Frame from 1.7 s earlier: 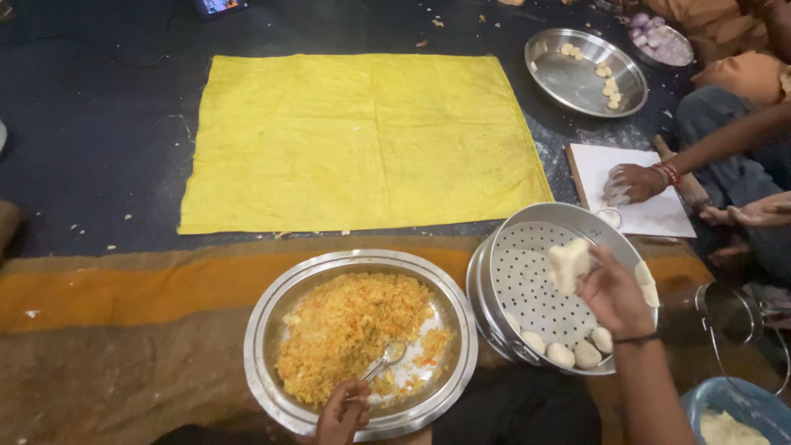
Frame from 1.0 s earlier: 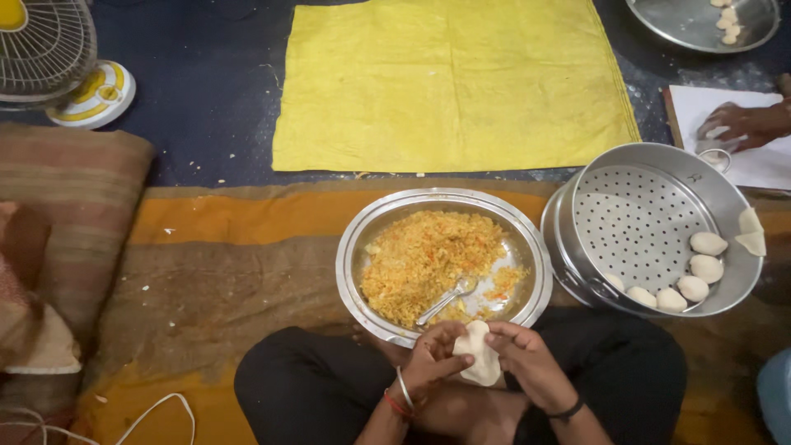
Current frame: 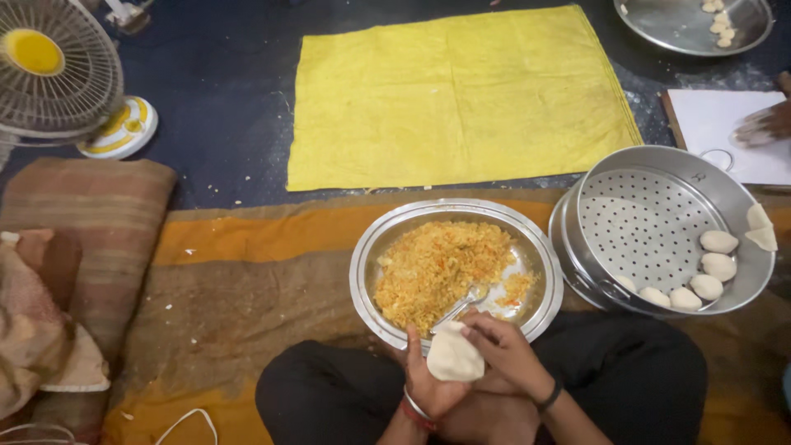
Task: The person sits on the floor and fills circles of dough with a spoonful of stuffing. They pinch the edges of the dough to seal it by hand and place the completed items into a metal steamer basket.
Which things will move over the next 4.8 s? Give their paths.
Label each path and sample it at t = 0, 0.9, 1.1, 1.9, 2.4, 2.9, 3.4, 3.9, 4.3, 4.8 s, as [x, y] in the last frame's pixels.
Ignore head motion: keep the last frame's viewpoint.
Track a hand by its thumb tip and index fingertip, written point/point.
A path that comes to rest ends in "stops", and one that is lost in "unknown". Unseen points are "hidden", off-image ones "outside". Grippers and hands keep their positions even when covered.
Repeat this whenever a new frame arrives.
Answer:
round dough wrapper (dumpling): [454, 354] [439, 334] [418, 328] [390, 307] [397, 311] [415, 314] [414, 315] [413, 320] [419, 326] [428, 330]
metal spoon: [462, 304] [462, 304] [462, 304] [494, 286] [487, 277] [450, 299] [412, 321] [463, 290] stops
left hand: [413, 329]/[466, 320] [413, 326]/[432, 309] [395, 323]/[409, 302] [375, 305]/[382, 285] [382, 307]/[390, 291] [394, 308]/[410, 293] [387, 309]/[410, 295] [395, 309]/[408, 301] [408, 314]/[420, 309] [416, 324]/[434, 317]
right hand: [463, 333]/[456, 331] [488, 314]/[487, 302] [499, 308]/[497, 296] [506, 278]/[511, 290] [510, 272]/[500, 272] [475, 311]/[467, 300] [433, 366]/[422, 339] [487, 328]/[477, 309] [454, 351]/[450, 330] [441, 354]/[437, 336]

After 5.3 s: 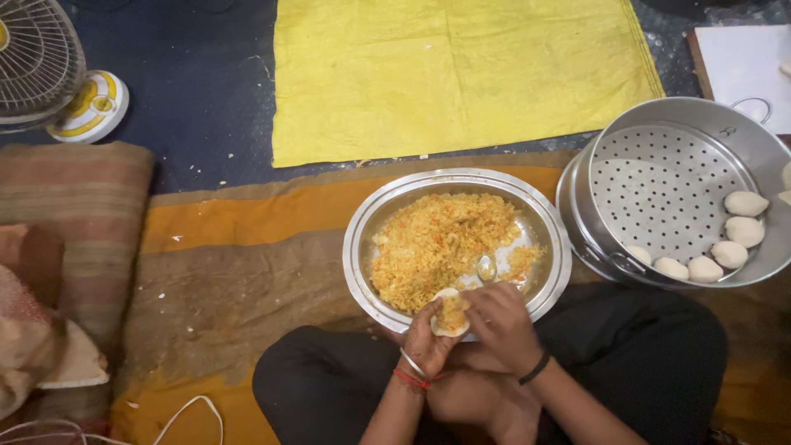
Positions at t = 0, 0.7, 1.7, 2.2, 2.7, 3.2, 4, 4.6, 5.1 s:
left hand: [435, 299]/[452, 294] [440, 303]/[453, 299] [455, 307]/[458, 297] [459, 321]/[464, 315] [459, 320]/[463, 310] [456, 318]/[461, 307] [456, 311]/[466, 302] stops
right hand: [470, 310]/[465, 292] [471, 311]/[471, 299] [481, 313]/[476, 301] [477, 325]/[469, 315] [474, 326]/[471, 305] [473, 328]/[466, 310] [470, 324]/[470, 297] [469, 325]/[468, 303] [468, 327]/[470, 316]

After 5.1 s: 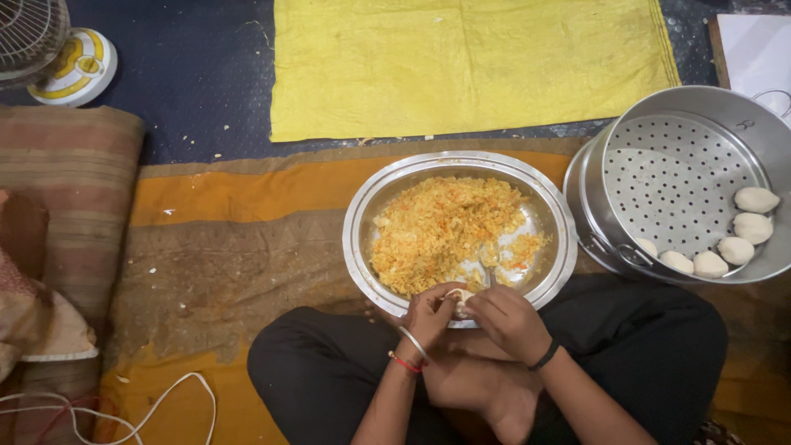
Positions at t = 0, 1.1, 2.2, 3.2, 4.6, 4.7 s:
round dough wrapper (dumpling): [461, 303] [467, 308] [453, 315] [455, 316] [681, 216] [732, 187]
left hand: [457, 295]/[464, 286] [459, 295]/[474, 294] [449, 285]/[460, 266] [455, 290]/[465, 269] [449, 284]/[458, 272] [457, 286]/[459, 276]
right hand: [467, 313]/[470, 302] [470, 309]/[477, 299] [464, 320]/[461, 309] [462, 318]/[466, 307] [674, 220]/[697, 204] [717, 192]/[756, 182]

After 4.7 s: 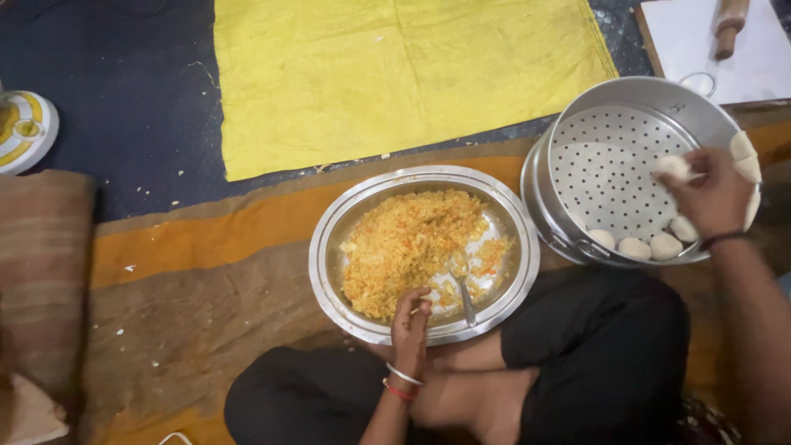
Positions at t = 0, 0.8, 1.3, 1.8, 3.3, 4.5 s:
round dough wrapper (dumpling): [671, 169] [686, 156] stops
round dough wrapper (dumpling): [753, 208] [753, 208] [730, 212] [702, 242] [459, 324] [430, 332]
left hand: [426, 304]/[429, 294] [410, 295]/[412, 281] [421, 309]/[423, 294] [429, 312]/[429, 299] [435, 318]/[434, 307] [426, 311]/[445, 303]
right hand: [656, 179]/[689, 164] [737, 161]/[745, 158] [742, 189]/[714, 180] [693, 231]/[700, 218] [485, 293]/[476, 265] [448, 310]/[439, 286]

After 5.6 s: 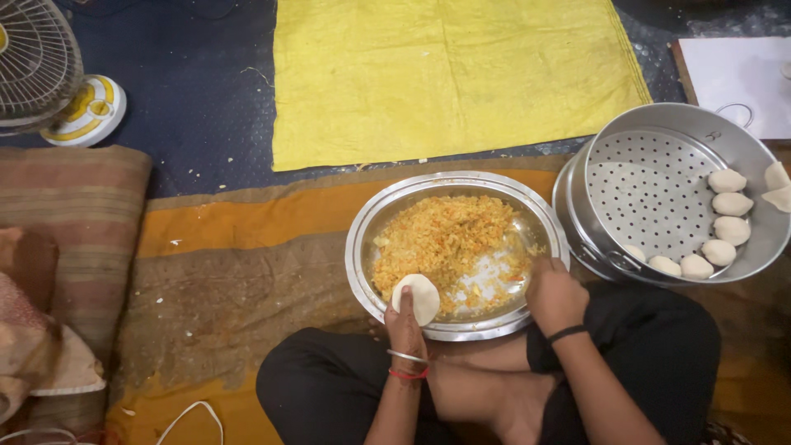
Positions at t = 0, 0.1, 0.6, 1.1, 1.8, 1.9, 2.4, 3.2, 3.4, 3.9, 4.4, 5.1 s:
round dough wrapper (dumpling): [417, 299] [415, 298] [417, 298] [420, 291] [413, 293] [411, 293] [425, 307] [445, 318] [445, 319] [446, 317] [448, 321] [446, 315]
metal spoon: [536, 252] [523, 249] [477, 272] [442, 283] [430, 302] [442, 292] [483, 277] stops
left hand: [403, 288]/[410, 282] [402, 290]/[411, 283] [399, 292]/[408, 287] [395, 288]/[413, 272] [382, 289]/[402, 272] [381, 290]/[402, 273] [417, 294]/[424, 289] [446, 304]/[453, 302] [449, 305]/[454, 302] [449, 306]/[454, 303] [452, 312]/[458, 304] [448, 309]/[447, 300]
right hand: [539, 273]/[539, 272] [526, 274]/[526, 276] [487, 279]/[479, 283] [471, 310]/[466, 293] [462, 346]/[448, 308] [472, 336]/[457, 300] [484, 315]/[481, 288] [471, 316]/[469, 307] [467, 315]/[467, 304] [473, 315]/[469, 306] [467, 318]/[467, 304] [466, 318]/[466, 307]

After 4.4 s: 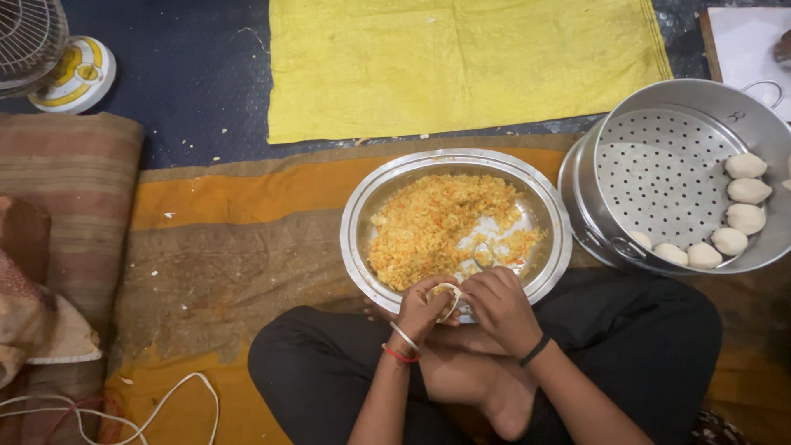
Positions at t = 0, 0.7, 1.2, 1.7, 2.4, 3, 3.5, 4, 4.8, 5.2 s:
round dough wrapper (dumpling): [445, 300] [444, 294] [445, 293] [448, 289] [450, 293] [453, 296] [454, 300] [459, 302] [467, 302] [460, 290]
left hand: [450, 291]/[456, 282] [446, 288]/[445, 278] [450, 292]/[450, 279] [439, 281]/[456, 273] [446, 287]/[456, 275] [447, 291]/[457, 280] [453, 298]/[464, 285] [457, 297]/[470, 290] [463, 298]/[475, 293] [452, 286]/[462, 273]

